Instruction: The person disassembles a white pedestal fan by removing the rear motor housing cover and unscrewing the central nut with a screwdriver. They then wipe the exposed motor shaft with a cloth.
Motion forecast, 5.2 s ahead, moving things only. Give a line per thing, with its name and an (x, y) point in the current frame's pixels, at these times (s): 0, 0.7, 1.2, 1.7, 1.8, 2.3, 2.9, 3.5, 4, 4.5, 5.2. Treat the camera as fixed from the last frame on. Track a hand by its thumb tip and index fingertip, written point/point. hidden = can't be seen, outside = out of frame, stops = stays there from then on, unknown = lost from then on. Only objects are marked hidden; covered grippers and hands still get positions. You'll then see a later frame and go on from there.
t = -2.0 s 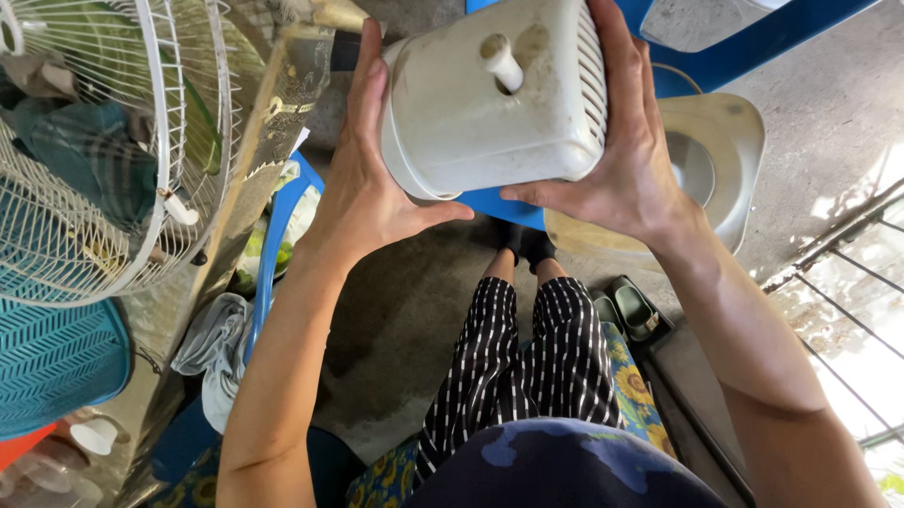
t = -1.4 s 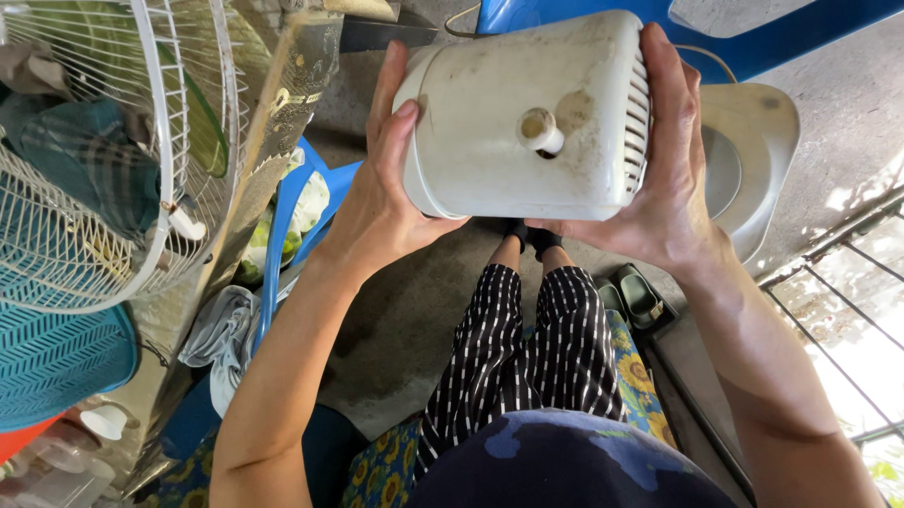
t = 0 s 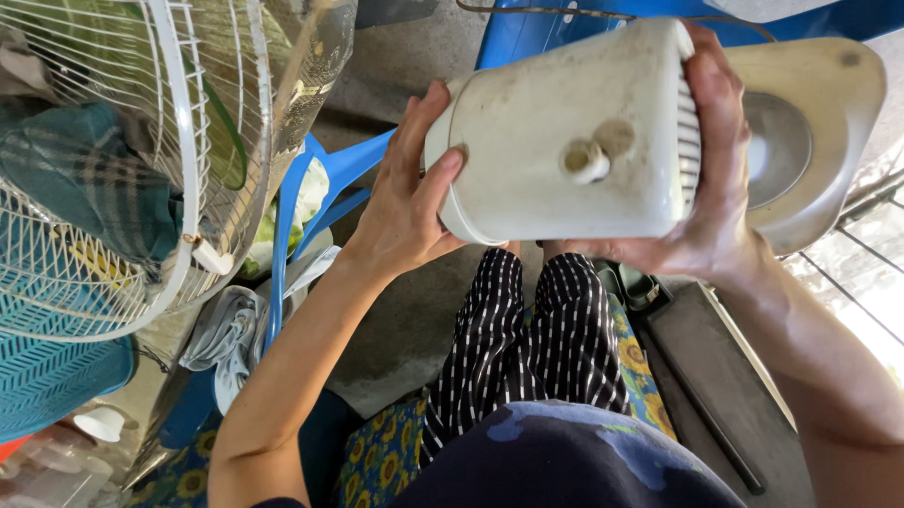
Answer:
white pedestal fan: (579, 141) (554, 105) (539, 112) (531, 123) (533, 124) (532, 120) (549, 91) (565, 102) (557, 101) (577, 95) (577, 94)
left hand: (512, 237)/(455, 157) (488, 183)/(396, 87) (476, 181)/(368, 106) (481, 173)/(378, 145) (478, 171)/(379, 145) (480, 161)/(389, 131) (479, 153)/(437, 117) (462, 120)/(426, 80) (452, 117)/(423, 88) (453, 106)/(428, 71) (458, 109)/(432, 71)
right hand: (560, 248)/(714, 61) (534, 189)/outside (505, 210)/(643, 47) (494, 210)/(630, 68) (495, 208)/(623, 70) (511, 209)/(642, 57) (513, 195)/(691, 55) (561, 185)/outside (547, 182)/(723, 23) (574, 172)/(764, 7) (567, 163)/(779, 8)

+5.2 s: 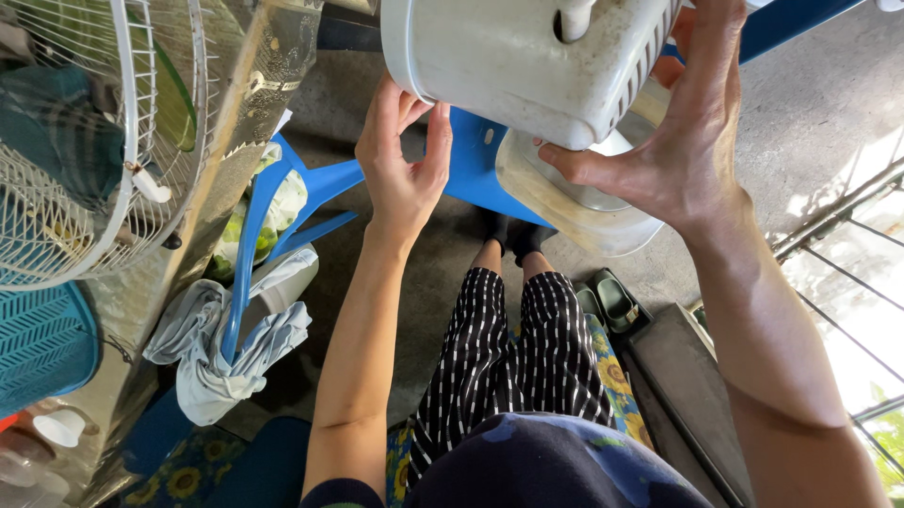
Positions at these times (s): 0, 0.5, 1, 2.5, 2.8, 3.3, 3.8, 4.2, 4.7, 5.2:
white pedestal fan: (551, 82) (533, 89) (531, 87) (527, 102) (524, 105) (522, 107) (520, 112) (517, 113) (523, 109) (541, 104)
left hand: (444, 104)/(419, 65) (425, 108)/(397, 64) (425, 105)/(396, 60) (435, 123)/(399, 78) (436, 127)/(395, 74) (439, 135)/(396, 74) (440, 139)/(402, 89) (442, 137)/(407, 91) (445, 139)/(410, 89) (464, 127)/(414, 77)
right hand: (544, 150)/outside (527, 176)/outside (540, 130)/outside (538, 123)/outside (534, 129)/(569, 3) (535, 135)/(552, 4) (537, 142)/(560, 3) (539, 143)/outside (547, 142)/outside (539, 146)/outside

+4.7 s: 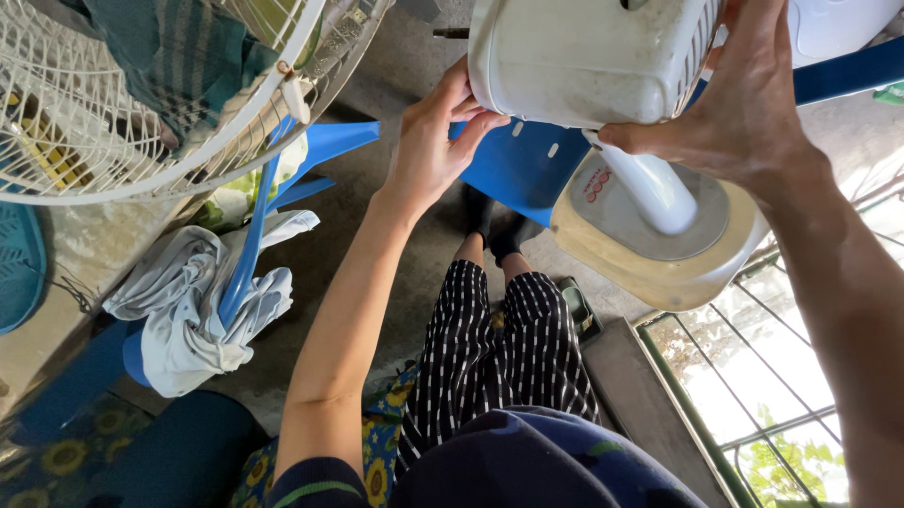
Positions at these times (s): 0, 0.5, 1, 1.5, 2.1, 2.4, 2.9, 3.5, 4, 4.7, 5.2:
white pedestal fan: (600, 99) (619, 98) (616, 98) (621, 95) (621, 99) (619, 103) (617, 111) (614, 113) (629, 115) (632, 122) (642, 132)
left hand: (499, 115)/(483, 52) (519, 108)/(490, 41) (527, 116)/(502, 60) (529, 108)/(492, 51) (531, 107)/(518, 71) (530, 109)/(510, 64) (527, 112)/(503, 60) (523, 109)/(496, 64) (543, 127)/(515, 74) (536, 134)/(512, 84) (542, 141)/(528, 90)
right hand: (611, 138)/outside (608, 139)/outside (611, 132)/outside (619, 134)/outside (636, 137)/outside (633, 138)/outside (631, 146)/outside (611, 156)/outside (633, 165)/(784, 10) (631, 177)/(767, 12) (644, 198)/(795, 37)

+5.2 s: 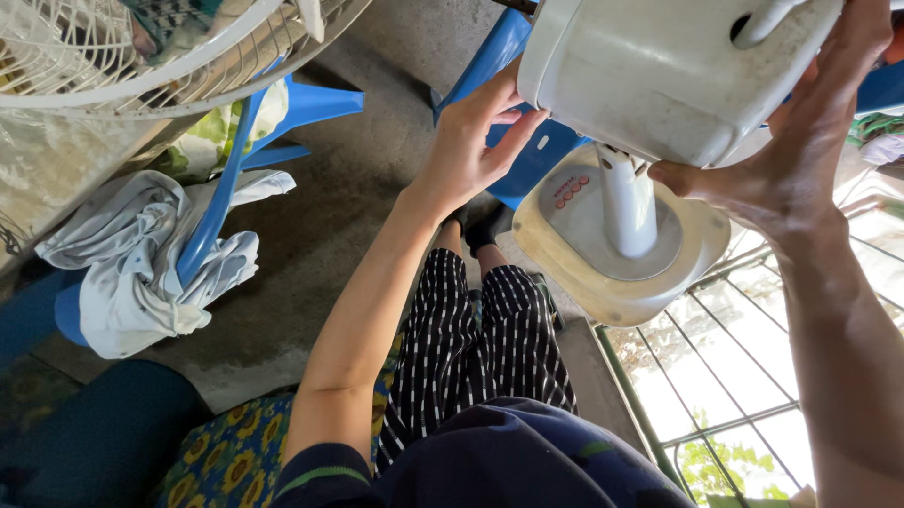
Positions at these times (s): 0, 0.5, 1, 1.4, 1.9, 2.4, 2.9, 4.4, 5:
white pedestal fan: (653, 116) (666, 117) (684, 118) (745, 93) (762, 90) (767, 76) (799, 78) (833, 79) (763, 65)
left hand: (542, 115)/(538, 56) (536, 120)/(549, 67) (539, 115)/(547, 79) (597, 164)/(598, 113) (633, 156)/(665, 120) (620, 176)/(673, 121) (651, 198)/(842, 63) (694, 167)/outside (681, 152)/outside
right hand: (640, 189)/(858, 16) (646, 190)/(852, 6) (668, 194)/outside (761, 167)/outside (629, 174)/outside (648, 155)/outside (650, 171)/outside (675, 168)/outside (703, 155)/(833, 108)

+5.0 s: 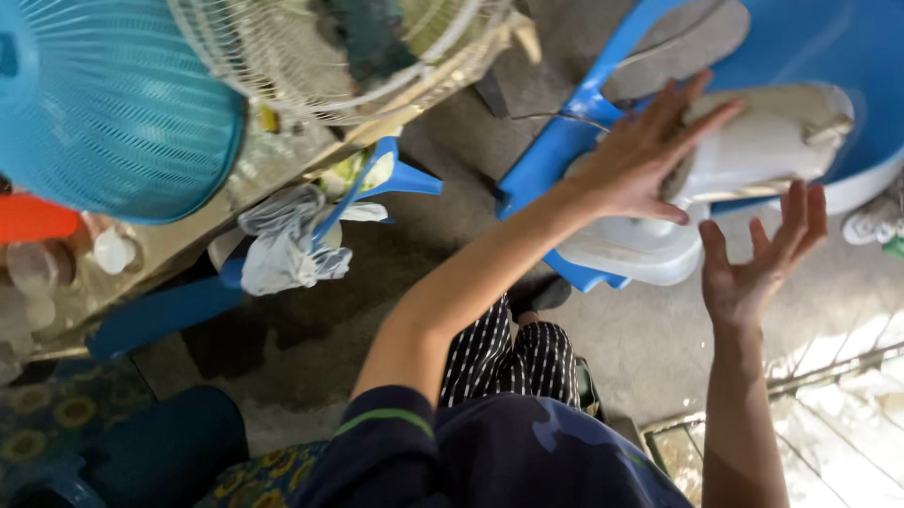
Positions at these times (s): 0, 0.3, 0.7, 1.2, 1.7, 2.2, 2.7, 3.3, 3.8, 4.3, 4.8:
white pedestal fan: (720, 169) (720, 163) (713, 156) (704, 157) (730, 183) (693, 165) (699, 173) (727, 181) (714, 193) (711, 197) (713, 187)
yellow-handled screwdriver: (267, 113) (267, 113) (267, 113) (267, 113) (403, 175) (624, 275) (861, 201) (807, 319) (748, 276) (741, 275) (740, 275)
left hand: (684, 227)/(738, 103) (697, 216)/(744, 104) (732, 216)/(772, 124) (710, 181)/(756, 135) (671, 191)/(692, 128) (681, 217)/(661, 105) (652, 168)/(706, 105) (709, 216)/(758, 79) (693, 234)/(771, 107) (688, 238)/(767, 116) (692, 239)/(790, 118)
right hand: (701, 228)/(792, 194) (705, 222)/(756, 200) (359, 217)/(342, 201) (286, 184)/(244, 154) (292, 153)/(292, 122) (633, 301)/(621, 275) (844, 217)/(858, 194) (815, 320)/(810, 299) (760, 290)/(764, 267) (753, 284)/(751, 264) (745, 292)/(759, 265)

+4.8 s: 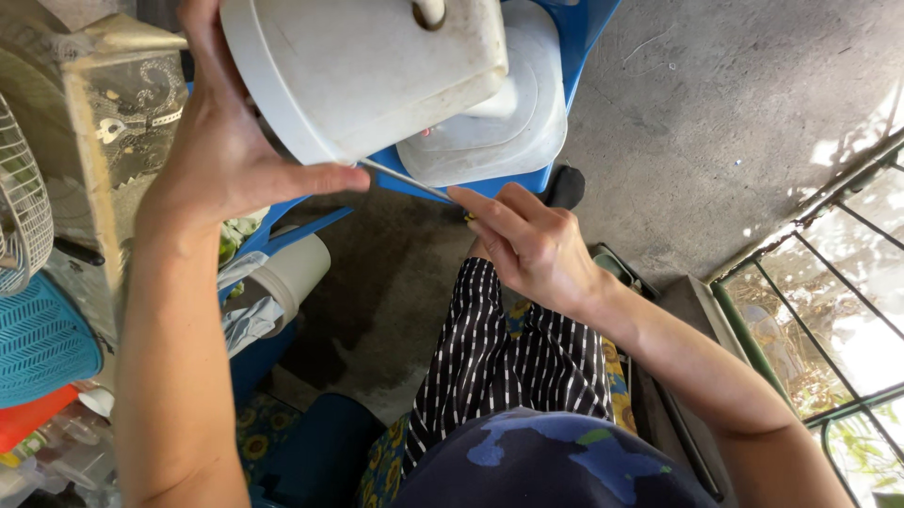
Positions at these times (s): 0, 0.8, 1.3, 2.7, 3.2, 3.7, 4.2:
white pedestal fan: (395, 82) (411, 67) (445, 62) (460, 82) stops
yellow-handled screwdriver: (455, 205) (567, 15) outside (118, 367) (71, 314) (25, 326) (25, 326)
small metal screw: hidden hidden hidden hidden (86, 277) (102, 267) (121, 297)
left hand: (358, 193)/outside (393, 182)/outside (410, 183)/(264, 4) (225, 304)/(213, 290) (112, 290)/(108, 276) (99, 290)/(60, 287) (124, 307)/(116, 301)
right hand: (475, 222)/(458, 185) (552, 41)/(557, 13) (562, 15)/outside (207, 338)/(157, 312) (112, 287)/(83, 270) (118, 263)/(110, 258) (135, 281)/(136, 273)

